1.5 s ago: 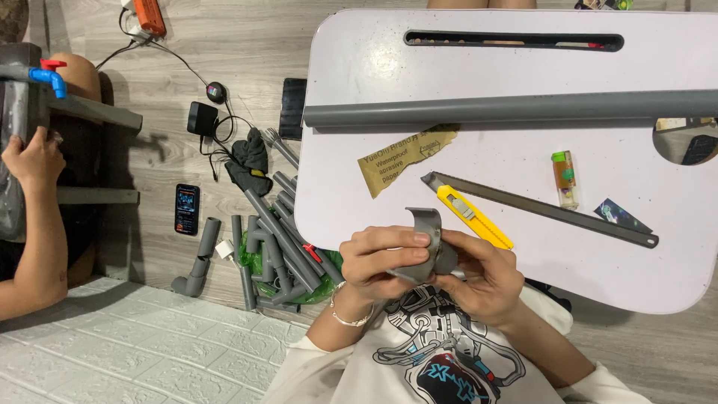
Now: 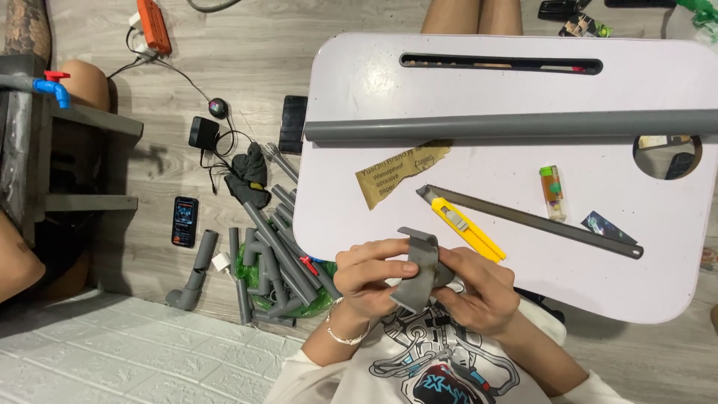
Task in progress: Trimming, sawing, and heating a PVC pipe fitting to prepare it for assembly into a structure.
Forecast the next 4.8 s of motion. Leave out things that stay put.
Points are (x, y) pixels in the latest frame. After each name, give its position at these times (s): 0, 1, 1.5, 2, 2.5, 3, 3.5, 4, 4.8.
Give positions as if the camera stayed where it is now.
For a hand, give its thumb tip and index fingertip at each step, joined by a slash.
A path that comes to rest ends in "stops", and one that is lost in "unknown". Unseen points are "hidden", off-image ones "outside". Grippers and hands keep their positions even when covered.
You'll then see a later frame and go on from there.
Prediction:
gray curved PVC fitting: (422, 269) (423, 271) (416, 245) (438, 219) (416, 251) (386, 243) (410, 262) (420, 273) (431, 268)
green-topped lighter: (553, 193) (553, 193) (553, 193) (553, 193) (553, 193) (553, 193) (537, 214) (470, 287) (463, 280)
left hand: (420, 285)/(413, 269) (427, 293)/(417, 271) (423, 273)/(413, 252) (420, 249)/(421, 229) (417, 286)/(408, 261) (396, 279)/(382, 251) (411, 281)/(406, 261) (421, 304)/(415, 277) (424, 311)/(425, 276)
right hand: (428, 288)/(441, 253) (431, 287)/(442, 252) (431, 268)/(435, 231) (453, 255)/(459, 216) (421, 280)/(435, 239) (495, 223)/(505, 175) (544, 217)/(529, 194) (476, 292)/(467, 272) (476, 281)/(469, 267)

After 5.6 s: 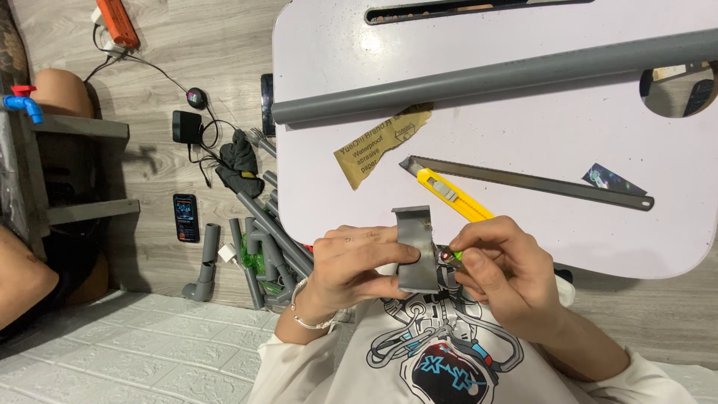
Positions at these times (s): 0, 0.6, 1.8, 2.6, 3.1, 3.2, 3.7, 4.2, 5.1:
gray curved PVC fitting: (416, 249) (417, 247) (417, 247) (407, 242) (366, 225) (369, 230) (375, 237) (399, 245) (402, 252)
green-topped lighter: (454, 258) (453, 257) (455, 253) (496, 207) (537, 136) stops
yellow utility knife: (449, 193) (449, 193) (449, 193) (449, 193) (449, 193) (437, 189) (453, 187) (449, 269) (462, 277)
left hand: (412, 298)/(411, 258) (414, 298)/(411, 257) (414, 297)/(411, 258) (405, 293)/(400, 248) (379, 257)/(366, 233) (382, 265)/(368, 238) (392, 272)/(378, 247) (398, 296)/(387, 257) (390, 305)/(392, 264)
right hand: (468, 259)/(459, 244) (466, 258)/(458, 245) (466, 255)/(457, 241) (510, 213)/(513, 178) (442, 210)/(449, 176) (442, 204)/(441, 179) (457, 196)/(462, 175) (446, 288)/(437, 262) (460, 298)/(447, 270)

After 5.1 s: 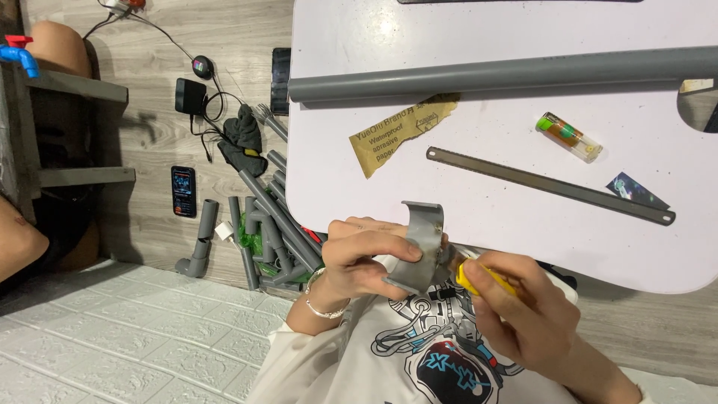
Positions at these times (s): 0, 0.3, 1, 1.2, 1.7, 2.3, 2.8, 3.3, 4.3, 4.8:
gray curved PVC fitting: (423, 247) (426, 249) (431, 252) (431, 251) (434, 253) (441, 259) (436, 257) (442, 260) (443, 263) (444, 274)
yellow utility knife: (480, 277) (486, 279) (494, 279) (498, 278) (502, 279) (499, 278) (499, 282) (504, 283) (508, 281) (509, 290)
left hand: (408, 301)/(411, 258) (414, 300)/(416, 257) (413, 307)/(417, 263) (414, 305)/(421, 263) (413, 306)/(421, 266) (418, 311)/(428, 270) (413, 311)/(424, 269) (419, 315)/(429, 271) (420, 310)/(433, 274) (419, 309)/(437, 284)
right hand: (475, 298)/(466, 269) (469, 298)/(460, 269) (476, 300)/(464, 272) (477, 302)/(462, 271) (481, 304)/(462, 275) (475, 295)/(454, 272) (474, 301)/(456, 270) (481, 300)/(462, 273) (480, 303)/(460, 271) (486, 310)/(467, 284)

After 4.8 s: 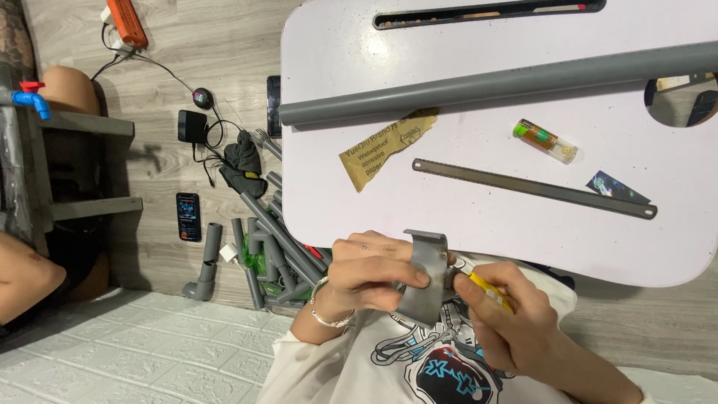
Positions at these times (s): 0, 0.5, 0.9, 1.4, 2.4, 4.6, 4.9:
gray curved PVC fitting: (426, 276) (451, 268) (466, 261) (442, 274) (437, 279) (402, 269) (407, 269)
yellow utility knife: (487, 287) (502, 272) (523, 259) (500, 297) (493, 285) (519, 167) (519, 167)
left hand: (402, 311)/(422, 286) (441, 307)/(444, 274) (452, 303)/(457, 273) (416, 323)/(433, 285) (429, 313)/(429, 286) (379, 306)/(399, 279) (382, 302)/(399, 275)
right hand: (475, 310)/(454, 285) (489, 285)/(488, 272) (509, 274)/(535, 219) (499, 291)/(492, 283) (474, 302)/(458, 281) unknown

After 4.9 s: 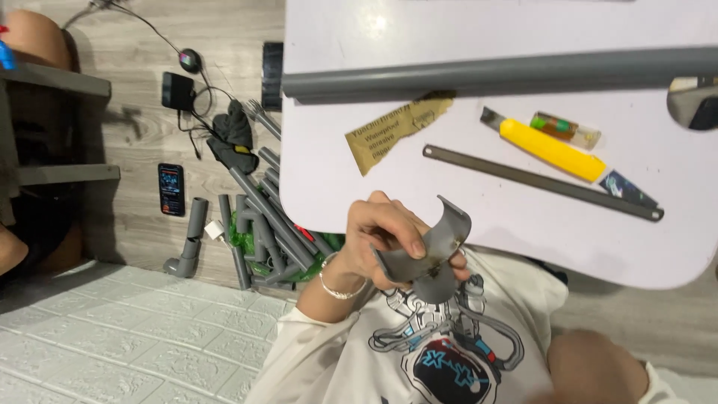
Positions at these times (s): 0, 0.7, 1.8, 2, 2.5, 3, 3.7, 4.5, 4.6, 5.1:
gray curved PVC fitting: (432, 254) (446, 228) (451, 221) (450, 224) (447, 217) (448, 230) (447, 238) (469, 185) (478, 197) (482, 201)
left hand: (406, 286)/(421, 260) (432, 272)/(433, 235) (448, 263)/(443, 245) (447, 267)/(440, 247) (458, 264)/(439, 239) (449, 268)/(437, 246) (436, 276)/(437, 250) (469, 228)/(464, 202) (473, 231)/(472, 215) (472, 236)/(471, 217)
right hand: outside/(529, 363) (450, 271)/(467, 227) (460, 252)/(473, 212) (457, 254)/(467, 214) (454, 250)/(470, 210) (456, 264)/(485, 228) (460, 267)/(485, 231) (474, 218)/(504, 179) (476, 219)/(499, 189) (481, 218)/(505, 185)

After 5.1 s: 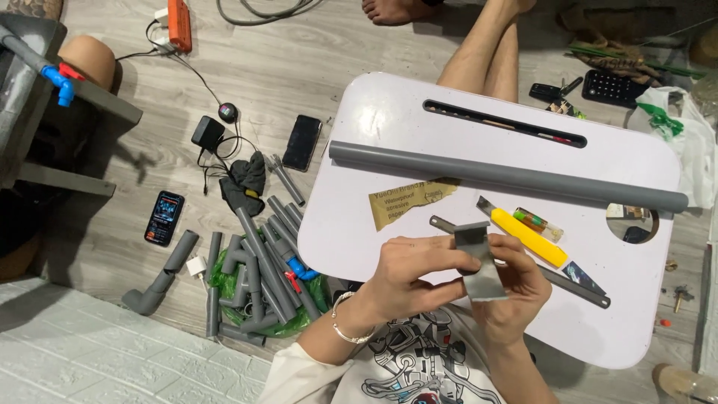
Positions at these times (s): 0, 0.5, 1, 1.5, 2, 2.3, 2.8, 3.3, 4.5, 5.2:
gray curved PVC fitting: (478, 261) (476, 218) (464, 231) (450, 268) (472, 291) (472, 296) (479, 304) (480, 304) (481, 304) (497, 289)
green-topped lighter: (537, 224) (537, 224) (537, 224) (555, 207) (568, 284) (558, 294) (553, 306) (550, 302) (546, 298) (554, 281)
left hand: (469, 287)/(474, 268) (476, 248)/(479, 221) (458, 263)/(456, 231) (430, 288)/(436, 259) (462, 312)/(469, 298) (462, 312)/(469, 302) (470, 314)/(474, 309) (471, 314)/(474, 308) (472, 315)/(477, 307) (480, 305)/(488, 295)
right hand: (472, 279)/(494, 254) (473, 252)/(484, 224) (545, 235)/(552, 217) (547, 224)/(554, 206) (548, 310)/(525, 270) (528, 319)/(521, 291) (515, 325)/(516, 304) (512, 321)/(513, 299) (510, 319)/(509, 298) (542, 299)/(529, 276)

